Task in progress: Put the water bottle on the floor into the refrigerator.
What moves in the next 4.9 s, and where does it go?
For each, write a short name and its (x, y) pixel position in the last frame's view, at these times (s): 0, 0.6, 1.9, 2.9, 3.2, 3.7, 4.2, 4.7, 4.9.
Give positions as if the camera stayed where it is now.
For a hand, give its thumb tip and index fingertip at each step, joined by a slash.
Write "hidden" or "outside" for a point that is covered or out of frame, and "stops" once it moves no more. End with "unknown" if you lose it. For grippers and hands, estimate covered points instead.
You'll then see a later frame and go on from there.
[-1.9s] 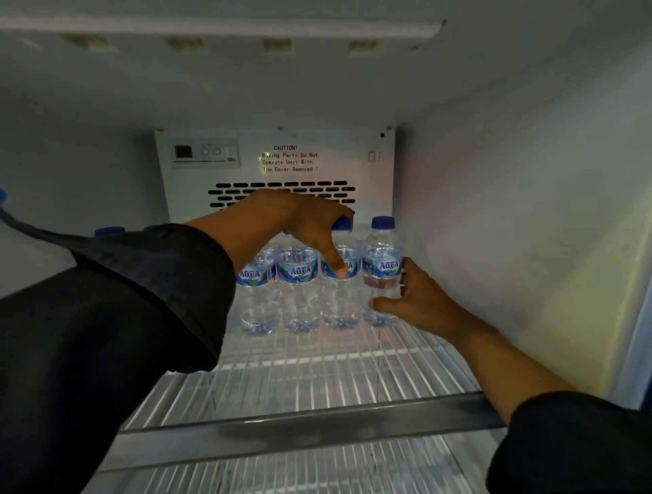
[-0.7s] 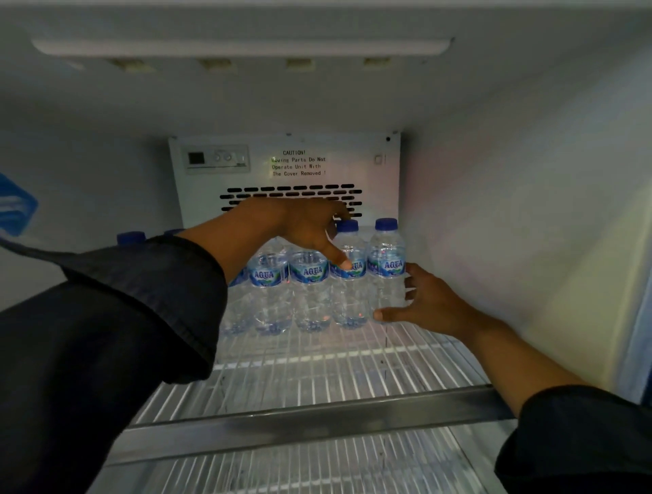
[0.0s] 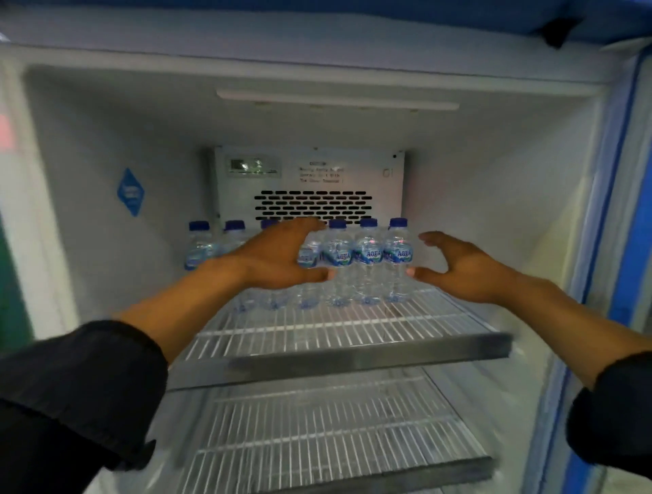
small water bottle with blue cap: hidden hidden hidden hidden hidden outside (241, 281) (263, 273) (266, 282)
small water bottle with blue cap: hidden hidden outside outside hidden outside (467, 273) (438, 255) (433, 256)
left hand: (333, 274)/(325, 223) outside/(233, 434) unknown
right hand: (409, 269)/(418, 233) outside/(384, 377) outside outside outside outside (436, 256)/(461, 235) (423, 250)/(441, 241) (420, 250)/(436, 243)

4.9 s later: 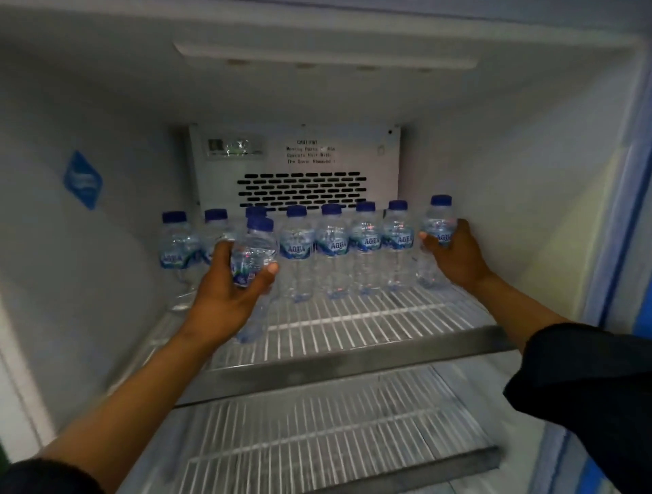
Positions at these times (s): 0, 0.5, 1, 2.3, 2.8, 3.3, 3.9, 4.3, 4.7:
small water bottle with blue cap: (254, 278) (250, 277) (249, 277) (218, 281) (183, 280) (164, 281) stops
left hand: (271, 264)/(253, 248) (270, 264)/(251, 246) (267, 263)/(247, 246) (240, 259)/(212, 227) (206, 257)/(173, 224) (196, 254)/(162, 223) (180, 268)/(176, 230) (179, 269)/(177, 228) (193, 304)/(186, 228)
right hand: (421, 235)/(437, 226) (416, 266)/(433, 238) (414, 264)/(427, 234) (269, 381)/(278, 315) (266, 383)/(281, 336) (269, 382)/(284, 337) (270, 382)/(285, 337) (269, 382)/(285, 339) (265, 379)/(268, 322)

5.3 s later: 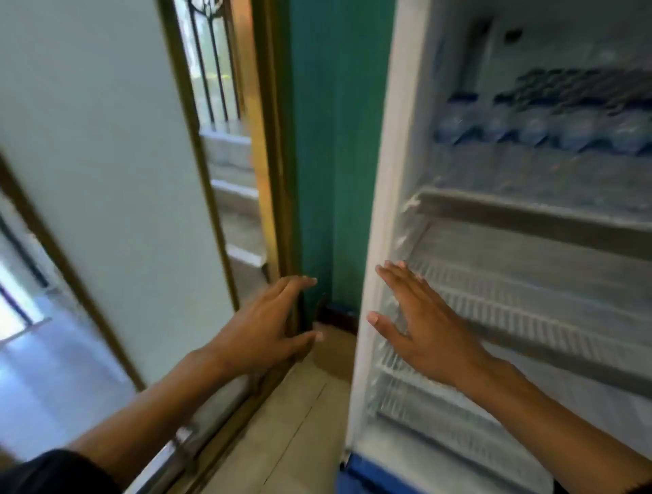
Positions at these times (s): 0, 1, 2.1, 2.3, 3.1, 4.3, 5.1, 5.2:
small water bottle with blue cap: hidden outside (205, 457) (182, 422) (463, 254) (521, 142) (511, 134) (504, 134)
small water bottle with blue cap: hidden outside (245, 461) (258, 428) (613, 313) (590, 140) (583, 152) (584, 150)
left hand: (324, 334)/(316, 274) outside (214, 466)/(207, 444) (196, 423)/(190, 404) (510, 199)/(469, 183) (542, 132)/(522, 107) (516, 136)/(539, 114) (507, 133)/(527, 113)
right hand: (371, 310)/(380, 258) outside (236, 469)/(245, 447) (247, 431)/(259, 408) (553, 274)/(588, 250) (560, 127)/(596, 107) (557, 137)/(588, 123) (560, 135)/(587, 123)

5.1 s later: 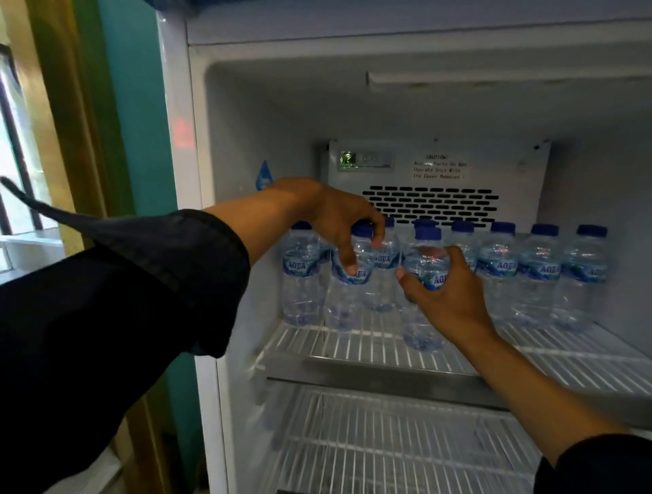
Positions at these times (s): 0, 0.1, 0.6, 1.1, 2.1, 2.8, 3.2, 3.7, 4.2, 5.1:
small water bottle with blue cap: (425, 289) (425, 288) (425, 289) (384, 278) (380, 275) (380, 275) (380, 274) (383, 266) stops
left hand: (358, 275)/(375, 249) (348, 270)/(365, 246) (351, 267)/(362, 242) (345, 267)/(360, 242) (344, 275)/(360, 237) (345, 271)/(363, 237) (342, 277)/(364, 231) (337, 314)/(343, 228) outside unknown
right hand: (398, 272)/(421, 254) (399, 272)/(421, 253) (404, 288)/(425, 252) (362, 278)/(386, 245) (359, 300)/(391, 270) (358, 296)/(387, 266) (355, 295)/(382, 265) (372, 324)/(404, 270) outside outside

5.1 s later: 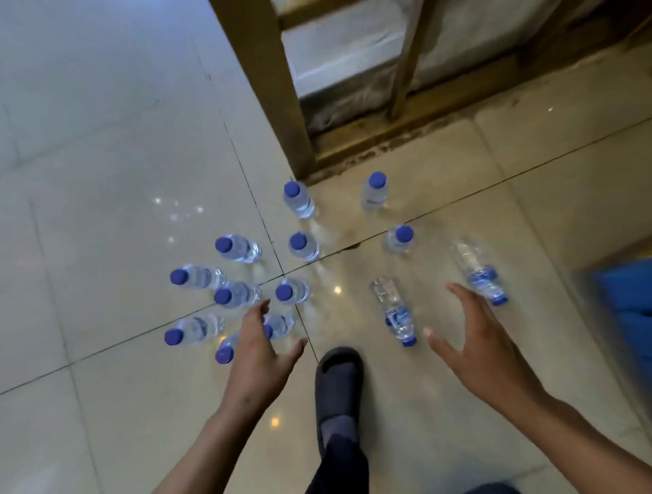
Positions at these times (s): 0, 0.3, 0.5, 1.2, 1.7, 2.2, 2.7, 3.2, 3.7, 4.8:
left hand: (304, 343)/(268, 300) (309, 299)/(281, 281) (304, 292)/(283, 277) unknown
right hand: (426, 332)/(446, 285) (388, 262)/(412, 232) (381, 245)/(403, 229) unknown

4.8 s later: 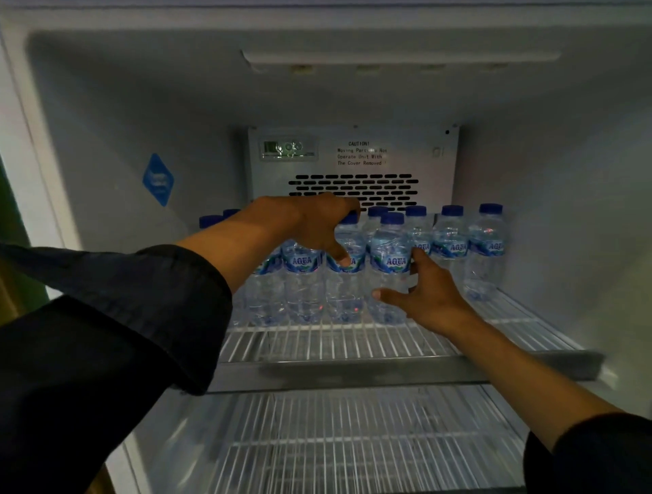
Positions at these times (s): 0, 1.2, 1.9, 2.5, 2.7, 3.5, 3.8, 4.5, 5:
left hand: (349, 260)/(357, 212) (349, 263)/(360, 207) (341, 270)/(342, 191) (333, 351)/(313, 257) outside/(230, 394) unknown
right hand: (372, 292)/(390, 249) (368, 289)/(387, 253) (380, 297)/(404, 251) (379, 367)/(390, 281) outside/(324, 395) unknown

